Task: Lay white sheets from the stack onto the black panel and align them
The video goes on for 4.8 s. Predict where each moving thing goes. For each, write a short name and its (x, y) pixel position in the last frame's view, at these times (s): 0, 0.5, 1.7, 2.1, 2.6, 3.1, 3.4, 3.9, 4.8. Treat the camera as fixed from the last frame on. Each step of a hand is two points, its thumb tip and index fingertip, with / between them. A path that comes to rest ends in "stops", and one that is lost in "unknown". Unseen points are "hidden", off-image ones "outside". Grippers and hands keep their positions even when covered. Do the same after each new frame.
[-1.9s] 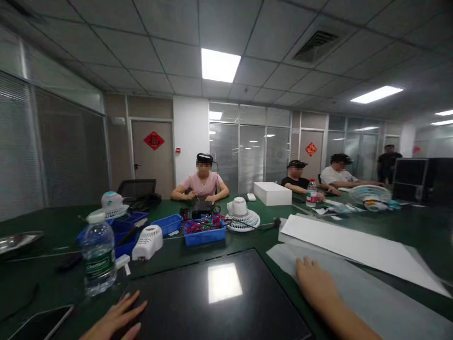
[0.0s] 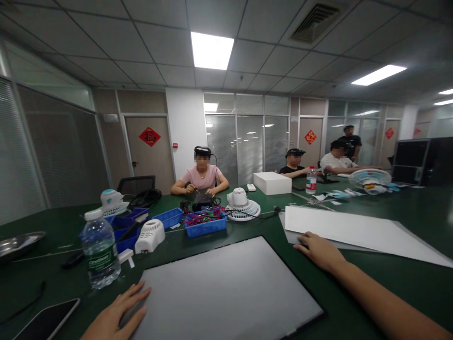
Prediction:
opaque white sheet: (357, 232) (357, 232) (357, 232) (357, 232) (357, 232) (357, 232) (357, 232) (357, 232) (251, 294)
translucent film sheet: (333, 241) (347, 254) (208, 306) (217, 301) (217, 301) hidden hidden hidden hidden
translucent film sheet: hidden hidden hidden hidden (369, 270) (251, 287) (220, 296) (218, 296) hidden
left hand: (141, 305)/(148, 290) (142, 309)/(148, 292) (127, 327)/(148, 291) (142, 312)/(150, 294) (146, 310)/(154, 292) (144, 306)/(152, 292) (145, 312)/(148, 282) stops
right hand: (296, 244)/(298, 241) (294, 236)/(291, 226) (245, 316)/(242, 303) (287, 251)/(287, 237) (309, 242)/(314, 242) outside/(228, 339) (255, 291)/(252, 283) (277, 256)/(272, 245) outside

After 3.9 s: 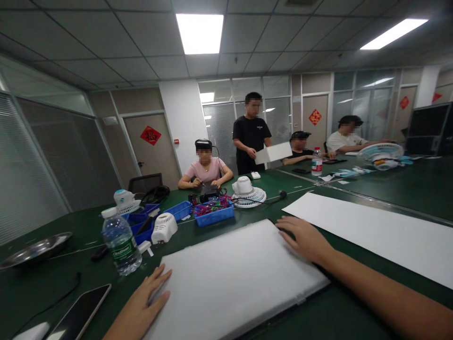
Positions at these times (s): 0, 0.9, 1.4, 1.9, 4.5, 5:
black flat panel: hidden hidden hidden hidden (377, 224) (343, 247)
opaque white sheet: (372, 232) (256, 267) (221, 276) (221, 277) hidden (357, 212)
left hand: (168, 290)/(171, 271) (166, 289)/(170, 271) (157, 288)/(165, 269) (166, 289)/(169, 270) unknown
right hand: (283, 235)/(278, 226) (247, 326)/(246, 311) (263, 309)/(255, 287) (265, 339)/(246, 294) (389, 212)/(375, 209) (361, 221)/(343, 210)

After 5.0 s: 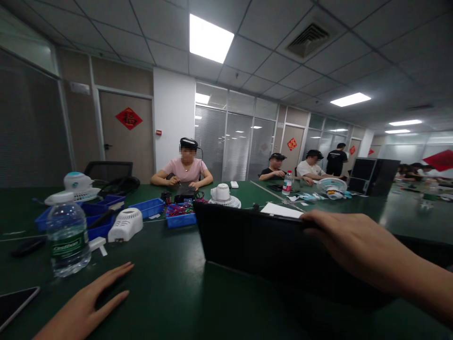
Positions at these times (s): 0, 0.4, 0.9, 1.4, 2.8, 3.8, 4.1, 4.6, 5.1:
black flat panel: (297, 257) (243, 275) (188, 292) (188, 292) (188, 292) (188, 292) hidden hidden hidden
opaque white sheet: (283, 211) (283, 211) (283, 211) (306, 241) (200, 292) (191, 294) stops
translucent film sheet: hidden hidden hidden hidden (313, 240) (227, 276) (189, 292) stops

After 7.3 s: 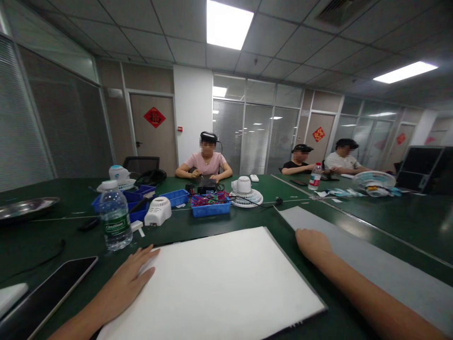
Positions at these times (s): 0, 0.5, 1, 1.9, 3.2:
opaque white sheet: (219, 281) (219, 281) (219, 281) (219, 281) (219, 272)
translucent film sheet: (368, 264) (263, 279) (231, 276) (217, 284) (220, 272)
right hand: (292, 241)/(294, 233) (234, 325)/(237, 306) (282, 237)/(287, 233) (265, 249)/(264, 235) (264, 329)/(245, 314)

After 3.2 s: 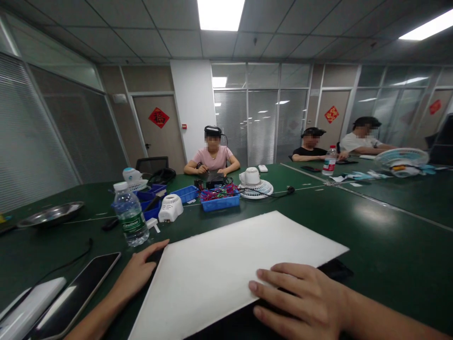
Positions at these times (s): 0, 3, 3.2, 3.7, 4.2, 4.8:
opaque white sheet: (230, 264) (370, 247) (370, 247) (358, 245) (259, 269) (224, 272)
left hand: (159, 258)/(169, 241) (166, 258)/(170, 244) (169, 263)/(171, 248) (172, 262)/(174, 249) (175, 271)/(179, 248) (170, 270)/(182, 251)
right hand: (278, 326)/(257, 309) (240, 296)/(236, 274) (267, 237)/(264, 222) (290, 220)/(291, 223) (235, 328)/(219, 295) (257, 273)/(247, 240)

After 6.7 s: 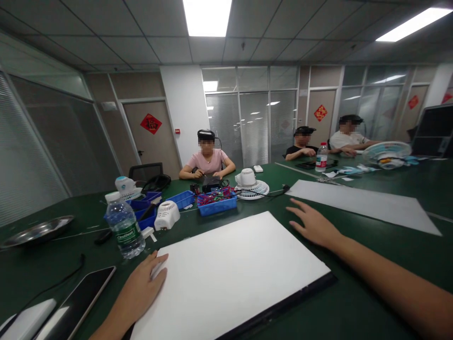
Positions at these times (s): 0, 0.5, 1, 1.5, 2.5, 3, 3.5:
translucent film sheet: (357, 202) (357, 202) (378, 243) (384, 245) (234, 266) (229, 266) (227, 270)
left hand: (165, 265)/(167, 254) (167, 264)/(166, 254) (166, 265)/(167, 254) (169, 265)/(169, 254) (162, 276)/(170, 250) (167, 272)/(169, 250) (166, 274)/(169, 252)
right hand: (293, 222)/(289, 209) (321, 210)/(331, 206) (314, 220)/(318, 214) (303, 228)/(304, 219) (283, 228)/(290, 231) (284, 228)/(282, 222) (338, 208)/(346, 208)

